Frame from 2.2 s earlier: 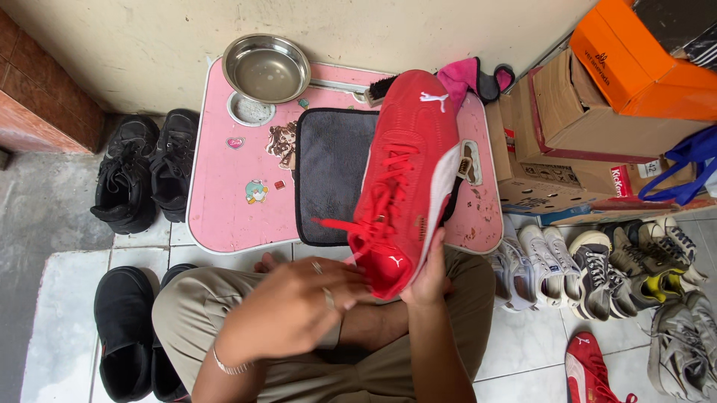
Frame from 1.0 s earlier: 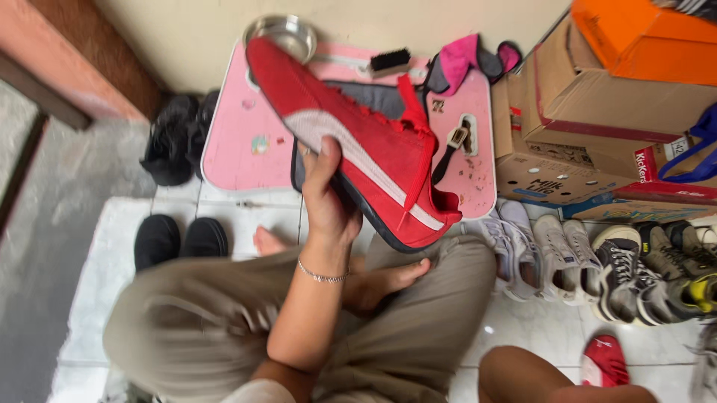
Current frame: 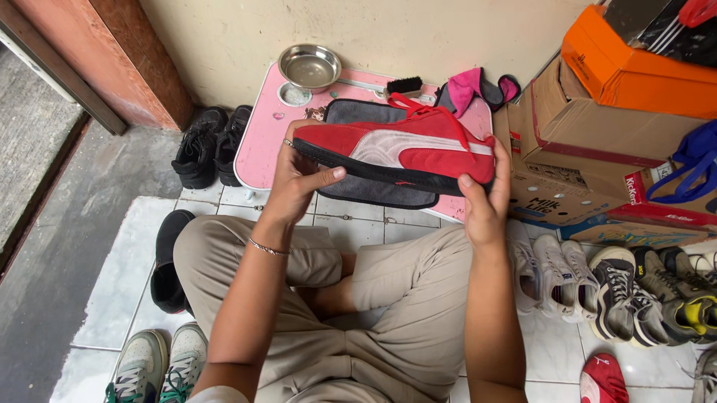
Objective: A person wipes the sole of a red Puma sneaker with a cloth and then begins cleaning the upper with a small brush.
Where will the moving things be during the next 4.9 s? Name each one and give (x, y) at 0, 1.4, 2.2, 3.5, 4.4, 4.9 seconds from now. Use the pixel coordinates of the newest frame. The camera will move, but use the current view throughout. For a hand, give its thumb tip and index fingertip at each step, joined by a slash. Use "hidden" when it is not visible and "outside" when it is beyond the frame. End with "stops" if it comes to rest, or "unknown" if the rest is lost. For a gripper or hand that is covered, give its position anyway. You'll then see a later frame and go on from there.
red Puma sneaker: (398, 151) (345, 151) (351, 148) (333, 138) (328, 135) (338, 138)
white-headed brush with black handle: (460, 160) (460, 160) (458, 161) (312, 53) (354, 63) (395, 147)
wooden brush with blue bristles: hidden (407, 133) (424, 110) stops
left hand: (344, 172)/(319, 123) (307, 168)/(299, 146) (318, 171)/(310, 148) (308, 160)/(303, 140) (308, 157)/(303, 136) (317, 159)/(308, 136)
right hand: (465, 176)/(496, 140) (417, 148)/(422, 121) (444, 165)/(464, 173) (319, 55)/(318, 48) (358, 61)/(356, 67) (396, 138)/(386, 157)

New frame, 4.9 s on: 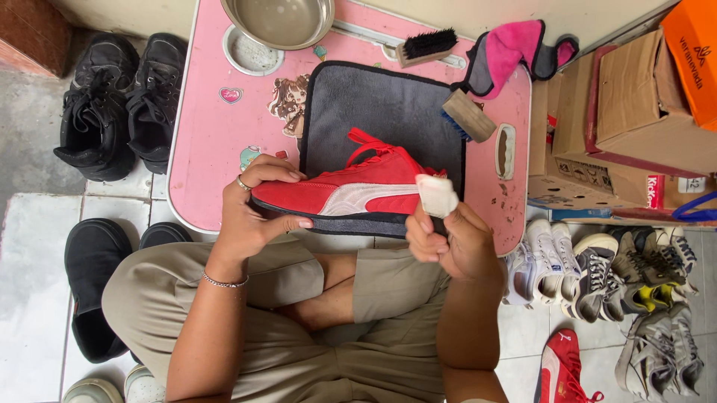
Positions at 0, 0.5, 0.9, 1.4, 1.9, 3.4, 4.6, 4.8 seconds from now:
red Puma sneaker: (347, 188) (357, 187) (357, 196) (375, 181) (375, 181) (375, 181) (354, 177) (352, 176)
white-headed brush with black handle: (438, 208) (439, 208) (443, 184) (409, 186) (393, 194) (381, 201) (405, 181) (404, 183)
left hand: (313, 222)/(295, 181) (315, 219)/(295, 182) (315, 227)/(308, 207) (400, 178)/(398, 143) (379, 169)/(369, 175) (369, 169)/(360, 192) (335, 222)/(334, 164) (311, 221)/(322, 153)
right hand: (444, 199)/(424, 226) (446, 201)/(428, 232) (481, 179)/(413, 200) (419, 178)/(391, 211) (401, 191)/(382, 225) (390, 198)/(377, 227) (413, 185)/(377, 175) (413, 193)/(386, 187)

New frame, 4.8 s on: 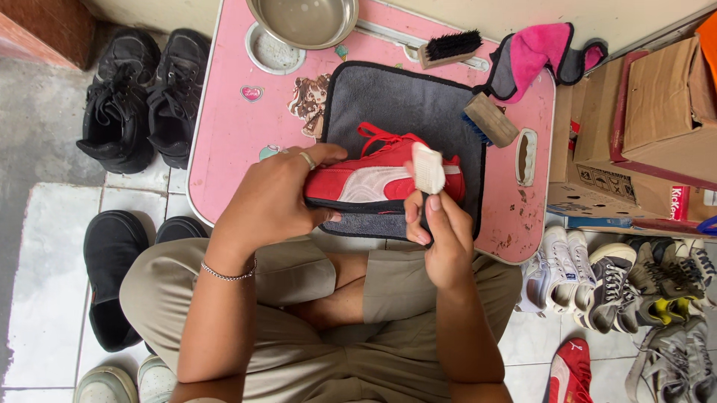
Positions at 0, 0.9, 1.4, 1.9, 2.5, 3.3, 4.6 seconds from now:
white-headed brush with black handle: (428, 188) (372, 207) (398, 202) (397, 200) (401, 198) (396, 200) (408, 196)
left hand: (332, 222)/(345, 154) (325, 226)/(340, 175) (328, 226)/(342, 184) (329, 225)/(345, 186) (328, 223)/(346, 188) (329, 223)/(351, 191) (329, 223)/(353, 188)
right hand: (436, 199)/(407, 191) (372, 231)/(386, 204) (388, 223)/(399, 205) (388, 221)/(398, 203) (393, 221)/(402, 202) (394, 222)/(403, 201) (411, 217)/(420, 197)

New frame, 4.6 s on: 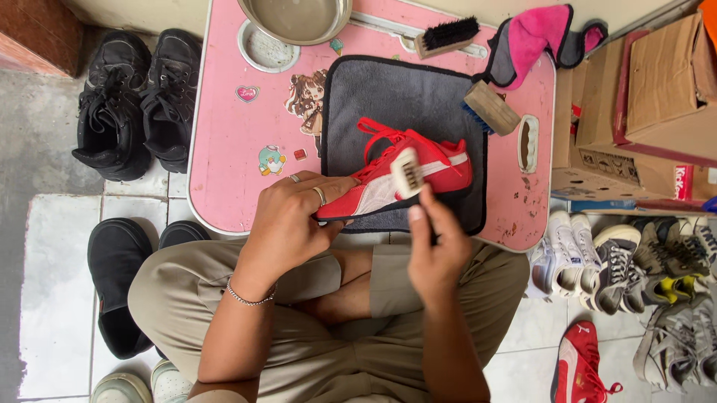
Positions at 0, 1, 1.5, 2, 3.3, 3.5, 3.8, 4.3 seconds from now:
white-headed brush with black handle: (413, 190) (418, 185) (410, 188) (397, 201) (408, 187) (391, 201) (399, 193) (396, 196)
left hand: (335, 222)/(357, 186) (338, 222)/(359, 185) (339, 222)/(359, 186) (342, 220)/(358, 178) (347, 220)/(361, 176) stops
right hand: (417, 211)/(425, 191) (412, 209)/(419, 189) (407, 215)/(412, 194) (390, 223)/(401, 207) (401, 210)/(410, 193) (399, 213)/(407, 194) (409, 211)/(412, 190) (414, 208)/(416, 186)

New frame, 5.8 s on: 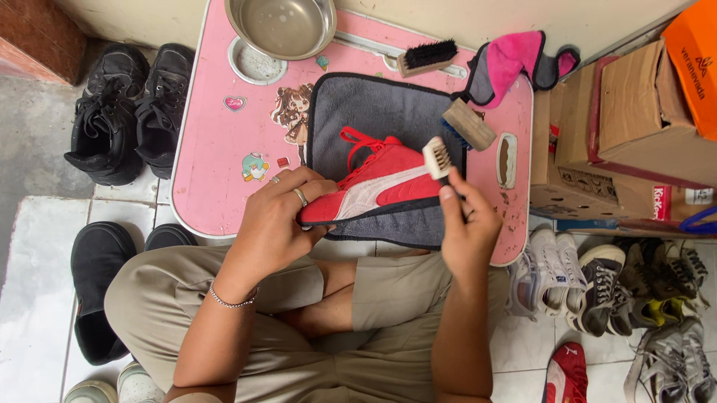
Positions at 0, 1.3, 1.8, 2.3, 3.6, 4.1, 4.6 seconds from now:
white-headed brush with black handle: (444, 177) (409, 188) (381, 198) (371, 203) (368, 218) (382, 202) (568, 190)
right hand: (447, 186)/(451, 167) (414, 206)/(420, 186) (389, 216)/(392, 195) (376, 221)/(381, 200) (374, 230)/(382, 212) (380, 220)/(388, 203) (546, 204)/(569, 194)

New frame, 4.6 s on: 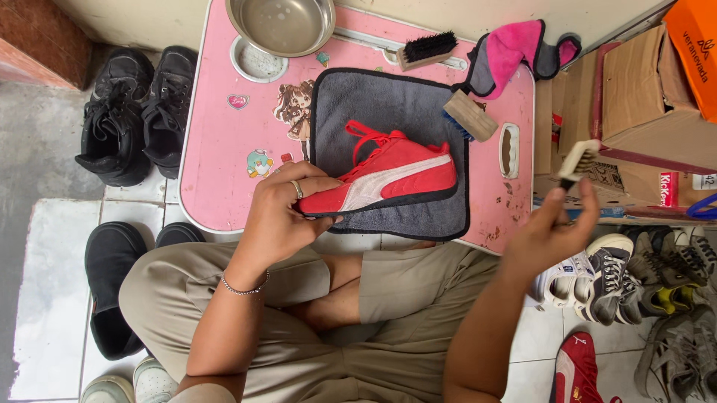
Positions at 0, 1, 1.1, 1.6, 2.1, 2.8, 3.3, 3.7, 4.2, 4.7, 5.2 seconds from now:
red Puma sneaker: (372, 179) (396, 172) (390, 156) (337, 171) (372, 213) (317, 169) (359, 188) (351, 184) (344, 184) (337, 205) (314, 210)
white-headed brush with black handle: (569, 177) hidden hidden (508, 198) (508, 198) (508, 198) (508, 198) (508, 198) (508, 198) (508, 198) (509, 190)
left hand: (333, 217)/(342, 188) (333, 211)/(303, 177) (323, 183)/(261, 141) (318, 224)/(309, 154) (328, 302)/(331, 210) (278, 187)/(308, 140) (370, 221)/(314, 131) (360, 209)/(307, 127) (346, 219)/(348, 176) (302, 215)/(363, 169) (278, 188)/(359, 184)
right hand: (549, 192)/(571, 181) (487, 190)/(507, 133) (482, 190)/(513, 137) (395, 248)/(432, 193) (424, 274)/(478, 220) (380, 256)/(399, 250) (412, 209)/(404, 204) (412, 214)/(404, 194) (392, 249)/(398, 202) (515, 184)/(532, 181) (488, 189)/(512, 183)

